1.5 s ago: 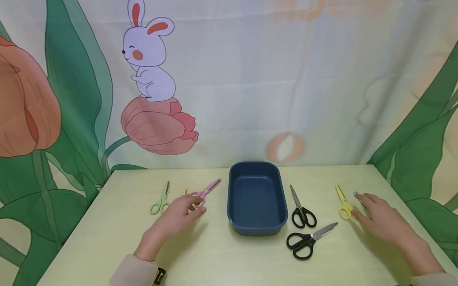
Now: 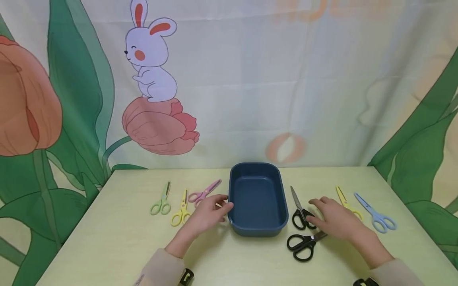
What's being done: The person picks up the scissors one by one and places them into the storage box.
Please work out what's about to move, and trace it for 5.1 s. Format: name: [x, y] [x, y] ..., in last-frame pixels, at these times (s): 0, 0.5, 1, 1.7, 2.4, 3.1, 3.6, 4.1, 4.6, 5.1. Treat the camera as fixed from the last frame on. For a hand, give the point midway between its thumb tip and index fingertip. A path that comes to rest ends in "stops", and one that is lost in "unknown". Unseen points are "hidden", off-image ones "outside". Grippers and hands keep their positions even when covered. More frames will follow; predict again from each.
black-handled scissors: [299, 209] [299, 209] [301, 205] [305, 201] [307, 200] [308, 196] [307, 190] [305, 185] [299, 182] [285, 182]
right hand: [294, 203] [284, 208] [287, 205] [293, 200] [294, 201] [295, 197] [296, 193] [295, 190] [288, 188] [276, 188]

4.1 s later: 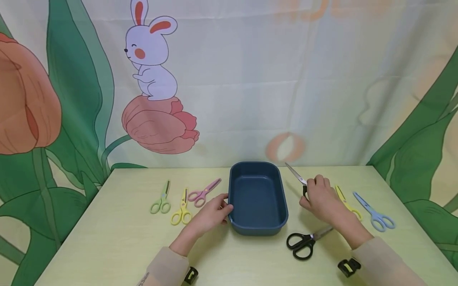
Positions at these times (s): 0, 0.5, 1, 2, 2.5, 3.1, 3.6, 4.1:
black-handled scissors: [305, 184] [299, 181] [285, 181] [261, 186] [256, 190] [254, 194] [252, 196] [259, 198]
right hand: [294, 189] [288, 187] [275, 187] [254, 191] [249, 192] [246, 194] stops

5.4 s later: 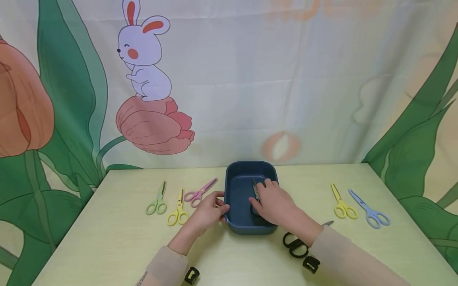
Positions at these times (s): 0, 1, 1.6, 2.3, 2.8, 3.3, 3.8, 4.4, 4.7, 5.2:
black-handled scissors: [304, 241] [304, 241] [304, 237] [306, 220] [305, 206] [304, 203] [304, 203] [304, 203] [305, 202] [306, 195]
right hand: [247, 188] [278, 211] [283, 222] [285, 208] [287, 198] [284, 197] [283, 206] [284, 204] [285, 205] [284, 197]

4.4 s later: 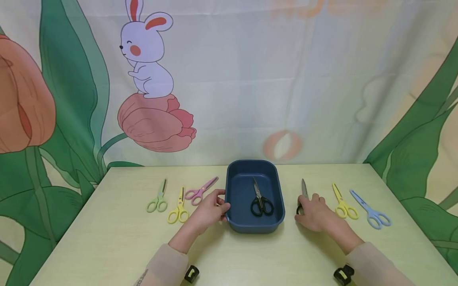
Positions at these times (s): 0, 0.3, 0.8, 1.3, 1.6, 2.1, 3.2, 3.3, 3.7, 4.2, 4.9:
black-handled scissors: [306, 203] [307, 202] [308, 195] [306, 185] [302, 182] [291, 180] [263, 187] [261, 188] [254, 191] [249, 195] [244, 196]
right hand: [285, 204] [286, 204] [285, 197] [282, 189] [279, 186] [270, 186] [245, 194] [244, 195] [238, 196] [233, 198] [228, 199]

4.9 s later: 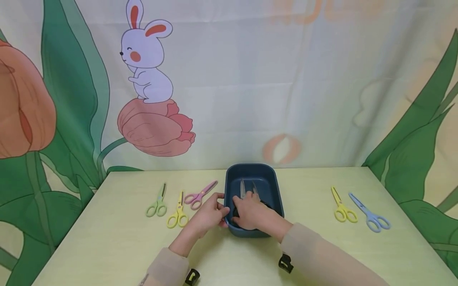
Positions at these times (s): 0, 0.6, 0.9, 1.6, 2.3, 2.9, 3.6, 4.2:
right hand: [228, 203] [228, 207] [228, 206] [242, 196] [277, 187] [301, 196] [312, 203] [319, 204]

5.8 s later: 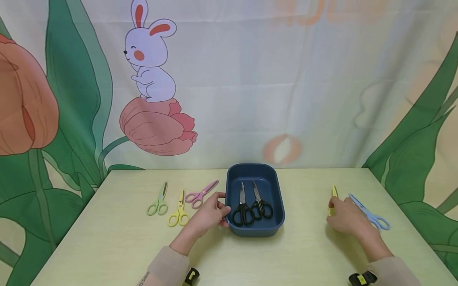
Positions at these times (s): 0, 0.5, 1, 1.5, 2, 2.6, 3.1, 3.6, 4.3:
yellow scissors: [336, 203] [330, 198] [325, 191] [314, 185] [308, 182] [294, 180] [275, 179] [261, 182] [255, 185]
right hand: [314, 205] [306, 203] [302, 199] [294, 193] [289, 190] [277, 189] [261, 190] [249, 189] [241, 191]

